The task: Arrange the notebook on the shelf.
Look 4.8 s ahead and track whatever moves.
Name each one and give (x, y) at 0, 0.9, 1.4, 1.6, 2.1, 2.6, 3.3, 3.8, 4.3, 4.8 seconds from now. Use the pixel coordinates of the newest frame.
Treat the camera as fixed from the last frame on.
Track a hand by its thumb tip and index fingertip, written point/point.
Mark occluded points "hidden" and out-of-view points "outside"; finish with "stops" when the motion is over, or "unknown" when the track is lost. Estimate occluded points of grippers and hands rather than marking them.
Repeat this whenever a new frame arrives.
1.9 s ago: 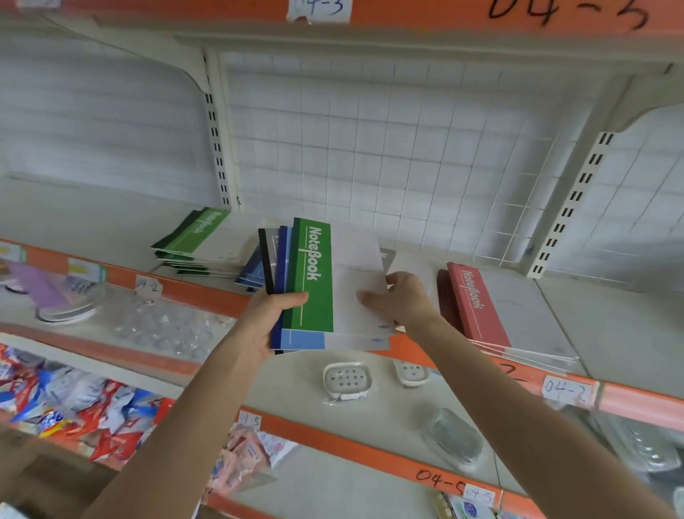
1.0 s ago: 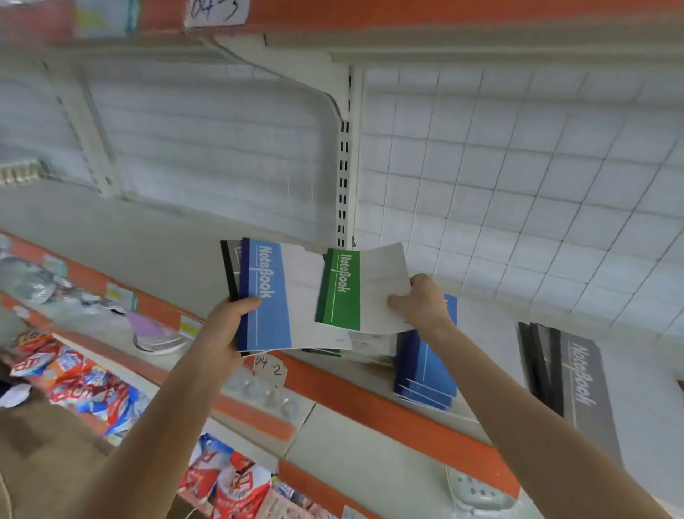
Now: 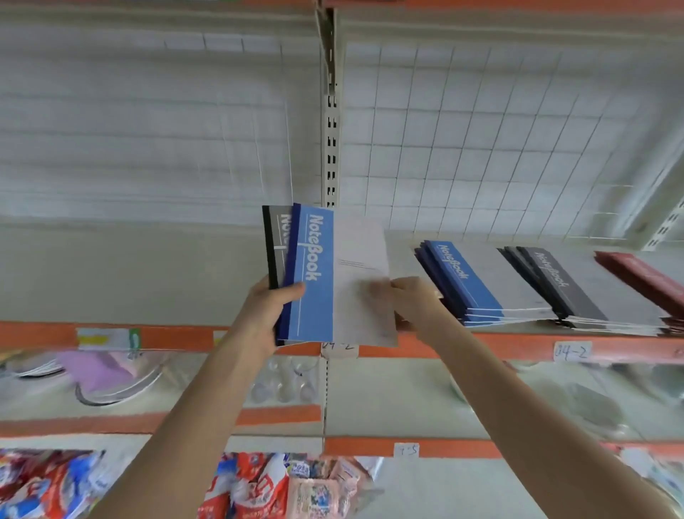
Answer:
green and white notebook: (365, 266) (349, 264) (349, 264) (349, 264) (349, 264) (349, 264) hidden hidden hidden hidden
blue and white notebook: (342, 276) (490, 282) (468, 270) (460, 266) (460, 266) (460, 266) (460, 266) hidden hidden hidden
gray and white notebook: (279, 241) (401, 269) (443, 275) (498, 278) (565, 293) (557, 286) (557, 286) (557, 286) hidden hidden
left hand: (305, 285)/(305, 275) (394, 277)/(395, 261) (441, 272)/(444, 263) (501, 276)/(500, 263) (571, 288)/(554, 232) (640, 331)/(626, 303) outside outside outside outside
right hand: (369, 285)/(373, 303) (518, 287)/(527, 286) (546, 292)/(551, 281) (617, 319)/(621, 308) outside outside outside outside outside outside

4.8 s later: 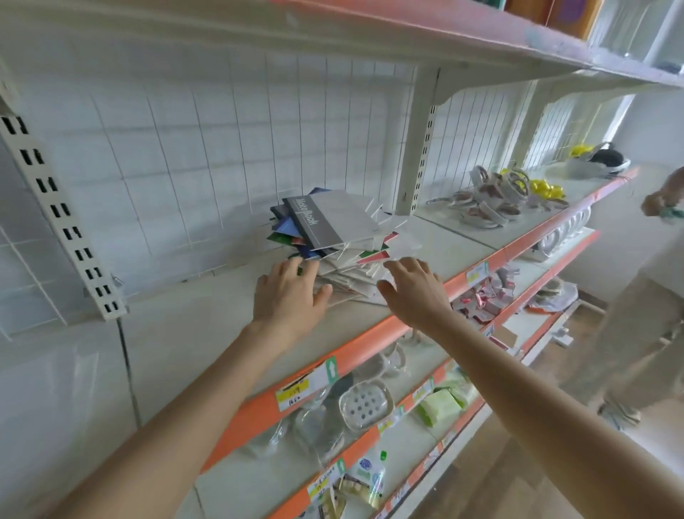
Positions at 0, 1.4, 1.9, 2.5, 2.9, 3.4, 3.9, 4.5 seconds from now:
gray and white notebook: (331, 217) (273, 261) (258, 273) (280, 278) (295, 311) (309, 311) (318, 305) hidden
blue and white notebook: hidden (342, 206) (331, 212) (331, 206) (285, 269) (278, 273) (280, 272) (222, 273)
green and white notebook: hidden hidden hidden (410, 188) (410, 188) (361, 205) (352, 205) (332, 253)
left hand: (326, 280)/(314, 257) (269, 265)/(266, 255) (243, 281)/(246, 270) (245, 264)/(267, 269) (255, 268)/(253, 272) (248, 278)/(245, 279) (242, 271)/(246, 276) (253, 286)/(252, 285)
right hand: (380, 279)/(386, 262) (327, 253)/(322, 252) (317, 237)/(327, 228) (351, 226)/(341, 223) (330, 277)/(318, 283) (324, 237)/(332, 238) (352, 231)/(337, 228) (345, 257)/(337, 259)

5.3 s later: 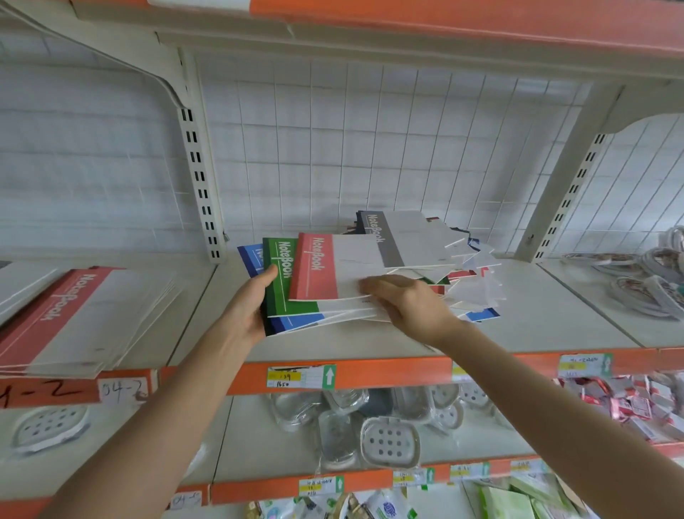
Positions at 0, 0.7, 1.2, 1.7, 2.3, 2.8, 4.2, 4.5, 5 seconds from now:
blue and white notebook: (253, 260) (113, 295) outside outside outside outside outside outside outside
green and white notebook: (283, 278) (125, 315) outside outside outside outside outside outside outside
red and white notebook: (340, 266) (203, 304) (85, 327) (104, 317) (97, 305) stops
left hand: (283, 269)/(297, 275) (160, 314)/(164, 318) outside outside outside outside outside outside outside
right hand: (379, 296)/(365, 293) (244, 323)/(239, 318) (133, 344)/(140, 340) (119, 329)/(140, 316) outside outside outside outside outside

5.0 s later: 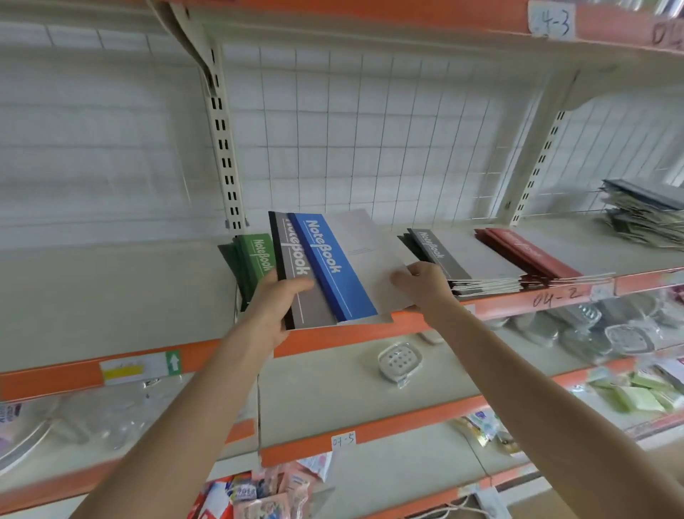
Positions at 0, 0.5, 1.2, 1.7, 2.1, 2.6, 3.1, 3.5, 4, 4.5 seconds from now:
gray and white notebook: (299, 273) (320, 267) (405, 258) (454, 259) (447, 254) stops
blue and white notebook: (353, 264) (396, 266) (352, 265) (352, 265) (352, 265) hidden hidden hidden hidden hidden
gray and white notebook: (652, 193) (652, 193) (652, 193) (652, 193) (652, 193) (652, 193) (652, 193) (656, 191) (650, 188) (611, 205)
left hand: (314, 277)/(307, 265) (314, 277)/(307, 261) (409, 269)/(403, 250) (451, 261)/(445, 242) (491, 278)/(477, 270) (628, 244)/(611, 224) (651, 211)/(634, 198) (651, 218)/(631, 208) (668, 203)/(656, 206) (649, 209)/(656, 204)
right hand: (393, 277)/(394, 279) (430, 265)/(434, 266) (483, 277)/(481, 261) (535, 279)/(534, 268) (554, 279)/(549, 267) (652, 270)/(655, 260) outside outside/(681, 198) outside/(676, 192) outside/(667, 206)

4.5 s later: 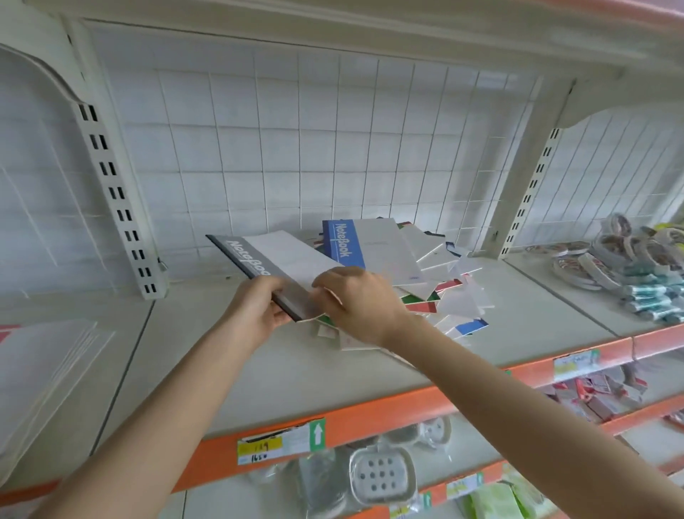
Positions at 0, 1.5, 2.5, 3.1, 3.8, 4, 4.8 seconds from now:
gray and white notebook: (283, 270) (176, 286) (199, 304) hidden hidden hidden hidden
blue and white notebook: (372, 249) (264, 314) (235, 376) (217, 395) (183, 417) (188, 307) (192, 306)
green and white notebook: hidden (373, 252) (278, 333) (252, 336) (188, 346) (242, 431) (277, 400)
red and white notebook: hidden hidden (388, 254) (383, 255) (275, 303) (267, 338) (279, 334)
left hand: (294, 287)/(299, 280) (241, 331)/(242, 318) (256, 341)/(258, 336) (230, 340)/(236, 340) (186, 322)/(204, 342) (227, 328)/(240, 338) (251, 328)/(247, 327)
right hand: (310, 284)/(315, 284) (336, 276)/(342, 258) (349, 290)/(337, 283) (354, 252)/(359, 260) (324, 233)/(331, 234) (315, 279)/(298, 271) (354, 263)/(372, 255)

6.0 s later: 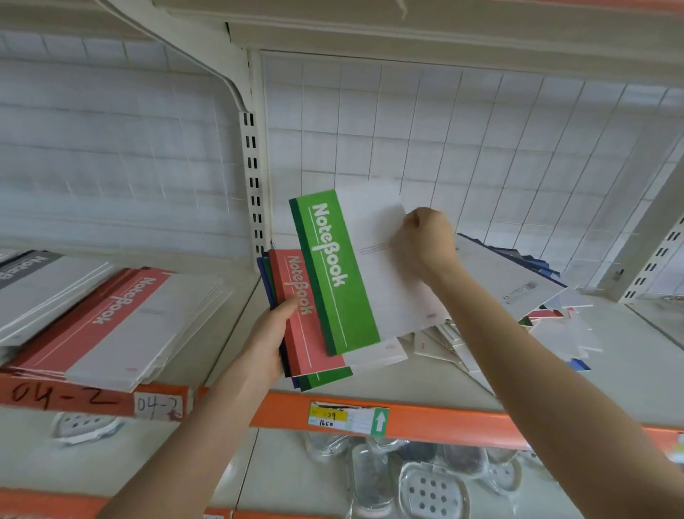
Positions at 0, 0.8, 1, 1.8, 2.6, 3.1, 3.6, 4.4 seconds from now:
blue and white notebook: (266, 280) (17, 288) outside outside hidden hidden hidden outside
green and white notebook: (326, 377) (109, 386) outside outside outside outside outside outside
red and white notebook: (310, 321) (18, 303) outside outside outside outside outside (14, 294)
green and white notebook: (366, 265) (143, 308) (18, 338) outside outside outside outside outside
left hand: (304, 295)/(310, 303) (74, 317)/(91, 310) outside outside outside outside outside outside
right hand: (419, 225)/(407, 233) (183, 317)/(186, 296) (70, 343)/(84, 318) outside outside outside outside (57, 314)/(55, 310)

